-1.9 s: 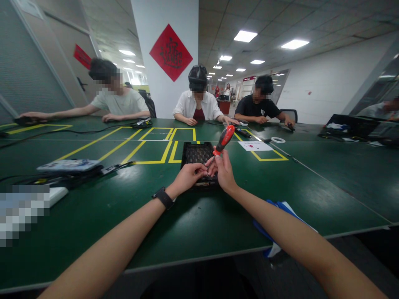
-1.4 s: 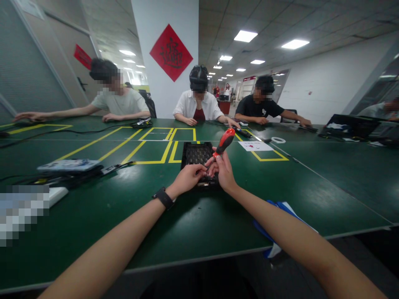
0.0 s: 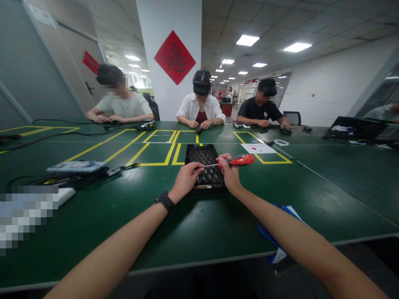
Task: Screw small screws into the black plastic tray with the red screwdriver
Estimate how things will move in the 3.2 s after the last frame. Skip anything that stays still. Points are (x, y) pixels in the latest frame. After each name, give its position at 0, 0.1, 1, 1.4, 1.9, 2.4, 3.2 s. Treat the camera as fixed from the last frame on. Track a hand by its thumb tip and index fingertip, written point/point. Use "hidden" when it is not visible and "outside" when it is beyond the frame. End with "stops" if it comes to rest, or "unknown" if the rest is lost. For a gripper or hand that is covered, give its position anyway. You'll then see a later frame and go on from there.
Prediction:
red and black screwdriver: hidden hidden (215, 162) (217, 164) (215, 162) (226, 160) (226, 161)
left hand: (204, 169)/(206, 169) (202, 169)/(202, 167) (193, 168)/(196, 164) (190, 169)/(193, 165) (189, 170)/(192, 164) (195, 168)/(194, 165) (196, 168)/(198, 169)

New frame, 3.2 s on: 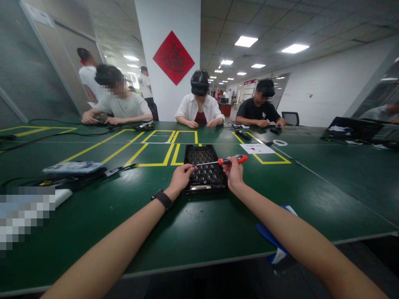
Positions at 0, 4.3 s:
red and black screwdriver: (226, 161) (235, 157)
left hand: (195, 168)/(198, 169) (207, 177)/(211, 176)

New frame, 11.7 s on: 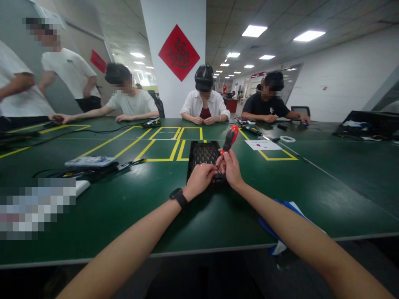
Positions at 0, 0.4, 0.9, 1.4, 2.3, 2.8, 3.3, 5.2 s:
red and black screwdriver: (226, 147) (226, 147) (227, 146) (227, 146) (224, 145) (225, 146) (225, 146) (179, 156)
left hand: (216, 172)/(217, 172) (217, 173)/(216, 174) (217, 173)/(216, 174) (218, 174)/(215, 174) (216, 172)/(216, 173) (216, 172)/(215, 173) (217, 172)/(215, 172) (179, 163)/(177, 168)
right hand: (226, 152)/(221, 152) (227, 153)/(221, 151) (227, 152)/(221, 151) (225, 153)/(220, 152) (225, 153)/(218, 151) (224, 154)/(220, 150) (223, 154)/(218, 151) (231, 146)/(235, 151)

